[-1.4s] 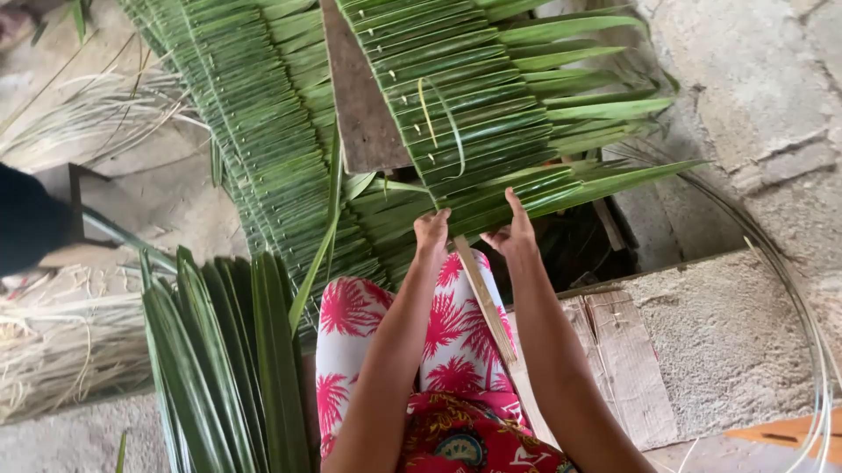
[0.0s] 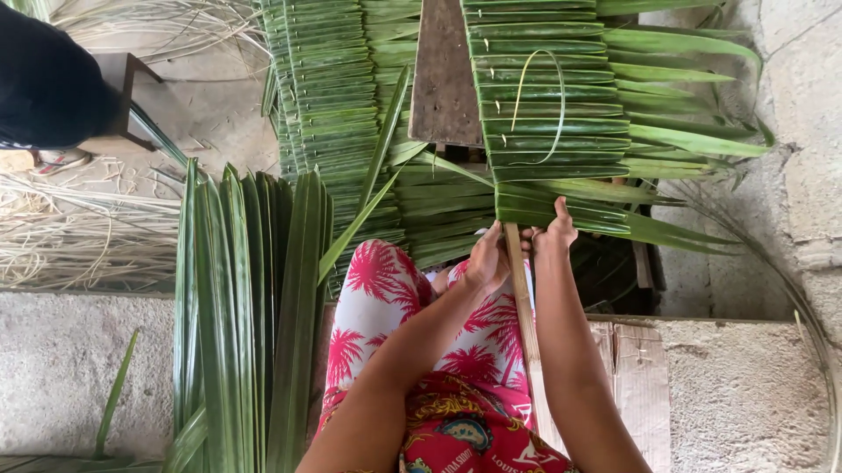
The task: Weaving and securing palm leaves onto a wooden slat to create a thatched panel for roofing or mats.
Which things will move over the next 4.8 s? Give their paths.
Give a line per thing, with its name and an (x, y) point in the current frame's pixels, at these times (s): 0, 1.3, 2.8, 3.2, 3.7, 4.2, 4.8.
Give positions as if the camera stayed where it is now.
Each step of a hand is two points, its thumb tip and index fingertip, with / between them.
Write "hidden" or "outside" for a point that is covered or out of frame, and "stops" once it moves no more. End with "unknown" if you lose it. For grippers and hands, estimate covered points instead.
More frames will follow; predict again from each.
thin stitching strip: (555, 63) (555, 63) (534, 78) (540, 79) (544, 117) (542, 138) (550, 144)
folded palm leaf: (579, 213) (583, 202) (574, 200) (573, 202) (577, 200) (571, 195) (569, 194)
left hand: (499, 224)/(516, 224) (507, 183)/(496, 190) (505, 128)/(499, 129) (511, 123)/(507, 127) (507, 155)/(506, 159) (506, 163)/(504, 165) (509, 169)/(504, 172)
right hand: (560, 197)/(559, 219) (562, 190)/(562, 213) (513, 175)/(512, 199) (513, 179)/(513, 203) (515, 179)/(513, 198) (512, 172)/(509, 192) (515, 174)/(511, 190)

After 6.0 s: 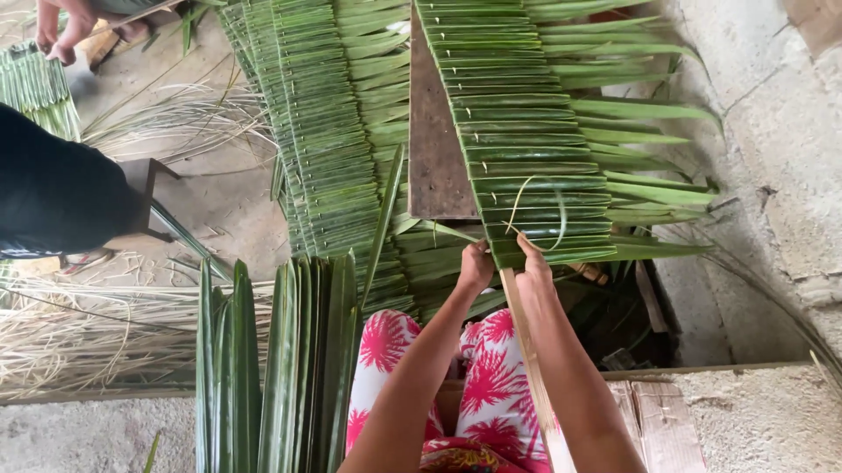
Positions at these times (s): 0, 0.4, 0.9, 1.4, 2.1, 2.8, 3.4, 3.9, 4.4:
thin stitching strip: (550, 188) (543, 219) (541, 217) (537, 228) (535, 226) (530, 232) (528, 238) (515, 237) (522, 174)
folded palm leaf: (572, 252) (571, 256) (571, 249) (572, 250) (566, 245) (567, 251) (576, 269) (573, 274) (567, 264)
left hand: (494, 249)/(498, 252) (495, 277)/(490, 261) (497, 262)/(500, 260) (495, 262)/(495, 269) (493, 262)/(495, 272) (484, 266)/(485, 258) (521, 242)/(512, 248) (504, 257)/(505, 257) (504, 205)/(522, 189)
right hand: (508, 227)/(513, 233) (503, 219)/(519, 243) (507, 217)/(519, 243) (512, 226)/(517, 245) (504, 222)/(516, 243) (510, 236)/(513, 248) (513, 217)/(512, 234) (495, 207)/(501, 228) (505, 239)/(513, 263)

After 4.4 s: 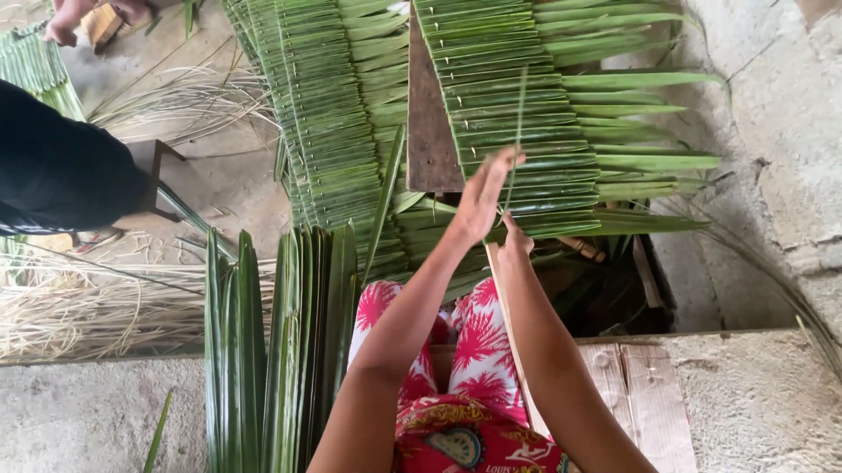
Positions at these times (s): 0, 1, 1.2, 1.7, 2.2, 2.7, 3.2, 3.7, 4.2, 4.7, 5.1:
thin stitching strip: (518, 131) (553, 275) (560, 279) (576, 277) (515, 176) stops
light green palm leaf: hidden hidden hidden hidden hidden hidden hidden (291, 398) (347, 323) (380, 368) (376, 365)
left hand: (501, 161)/(519, 148) (540, 304)/(548, 307) (544, 309)/(550, 311) (559, 308)/(565, 310) (421, 328)/(422, 319) (350, 318)/(352, 315) (287, 339)/(284, 341) (302, 342)/(294, 346) (360, 281)/(350, 274) (289, 308)/(280, 315) (284, 320)/(288, 325)
right hand: (505, 207)/(513, 233) (500, 204)/(518, 235) (501, 206)/(518, 235) (489, 194)/(511, 224) (508, 198)/(516, 218) (543, 252)/(550, 252) (541, 306)/(551, 292) (501, 312)/(507, 301) (384, 344)/(389, 318) (434, 293)/(417, 287) (434, 294)/(414, 284)

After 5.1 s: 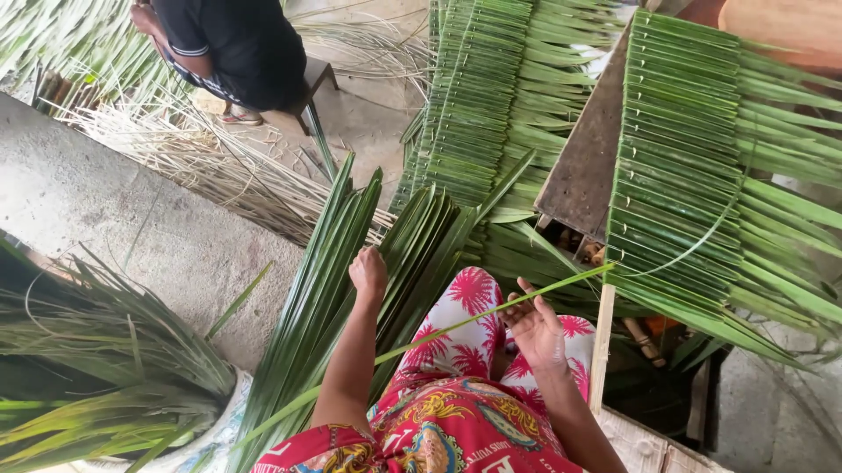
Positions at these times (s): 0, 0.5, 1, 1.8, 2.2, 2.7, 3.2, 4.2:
light green palm leaf: (454, 328) (468, 326) (550, 295) (662, 293) (649, 310) (631, 319) (610, 316) (599, 288)
dark green palm leaf: (358, 302) (355, 294) (544, 155) (737, 337) (734, 354) (703, 352) (679, 346) (802, 336)
left hand: (378, 253)/(377, 259) (401, 236)/(392, 234) (689, 92)/(692, 91) (752, 374)/(751, 368) (692, 380)/(713, 374) (628, 335)/(651, 326) (622, 322)/(646, 323) (572, 283)/(596, 269)
right hand: (539, 296)/(520, 279) (526, 293)/(515, 282) (614, 303)/(621, 297) (656, 303)/(681, 286) (686, 326)/(707, 327) (676, 334)/(696, 351) (643, 332)/(662, 348) (748, 335)/(758, 338)

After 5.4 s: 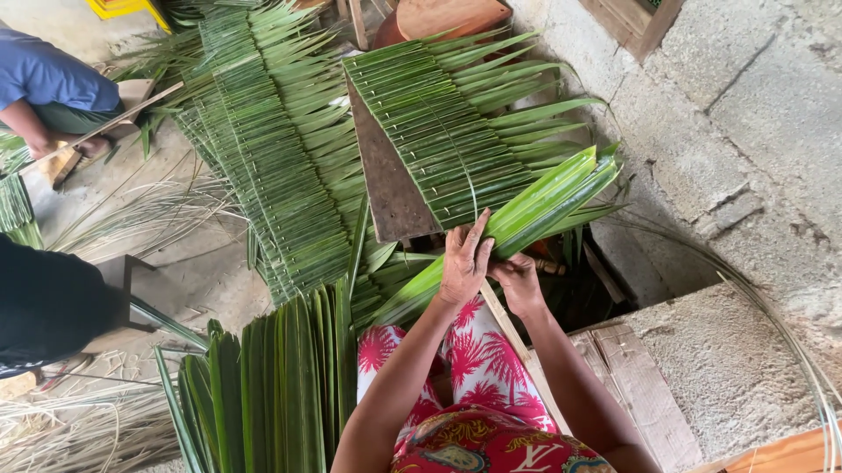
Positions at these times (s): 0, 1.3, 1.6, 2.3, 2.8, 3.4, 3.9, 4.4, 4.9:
light green palm leaf: (487, 236) (471, 281) (466, 283) (470, 263) (460, 270) (464, 266) (465, 266) (466, 265) (463, 272)
dark green palm leaf: (520, 233) (488, 286) (484, 286) (484, 271) (475, 274) (479, 269) (480, 269) (481, 268) (478, 274)
left hand: (489, 240)/(486, 211) (450, 285)/(445, 283) (447, 256)/(444, 266) (461, 247)/(457, 244) (473, 277)/(462, 253) (469, 281)/(463, 254) (470, 279)/(462, 256) (467, 278)/(462, 258) (447, 281)/(440, 279)
right hand: (482, 265)/(485, 254) (486, 274)/(501, 284) (486, 276)/(500, 284) (482, 263)/(498, 274) (476, 262)/(492, 271) stops

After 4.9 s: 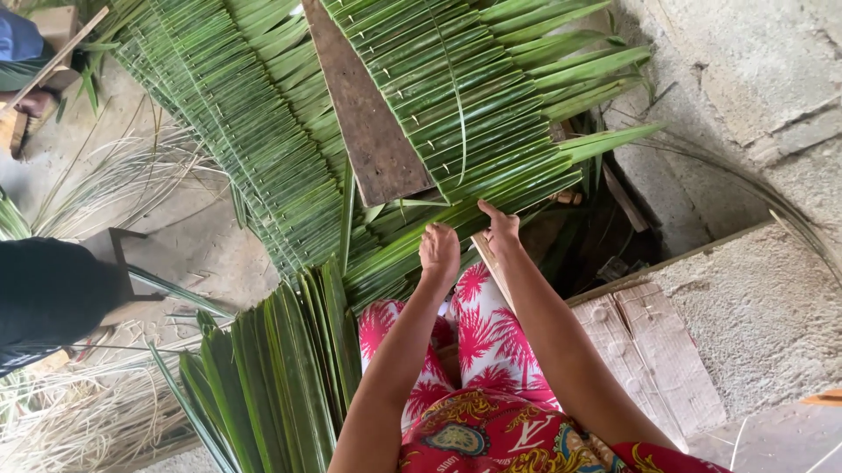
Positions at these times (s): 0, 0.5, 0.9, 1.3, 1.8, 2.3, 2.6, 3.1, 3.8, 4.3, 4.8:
light green palm leaf: (463, 219) (492, 213) (505, 212) (515, 203) (524, 187) (516, 191) (516, 195) (520, 197) (519, 203) stops
dark green palm leaf: (480, 221) (513, 214) (525, 214) (545, 198) (554, 184) (550, 192) (555, 197) (555, 199) (553, 209) stops
left hand: (446, 234)/(438, 231) (473, 215)/(466, 231) (473, 216)/(470, 225) (470, 206)/(466, 211) (464, 206)/(463, 212) (465, 205)/(464, 217) (469, 205)/(461, 210) (472, 206)/(464, 209) (471, 207)/(460, 219) (474, 205)/(457, 221) (450, 212)/(460, 226)
right hand: (479, 202)/(492, 209) (473, 206)/(486, 218) (475, 211)/(487, 223) (481, 205)/(495, 244) (525, 175)/(542, 199) (509, 179)/(514, 192) (509, 182)/(511, 195) (509, 183)/(508, 196) (512, 195)/(514, 202) (512, 195)/(520, 203) (507, 196)/(512, 202)

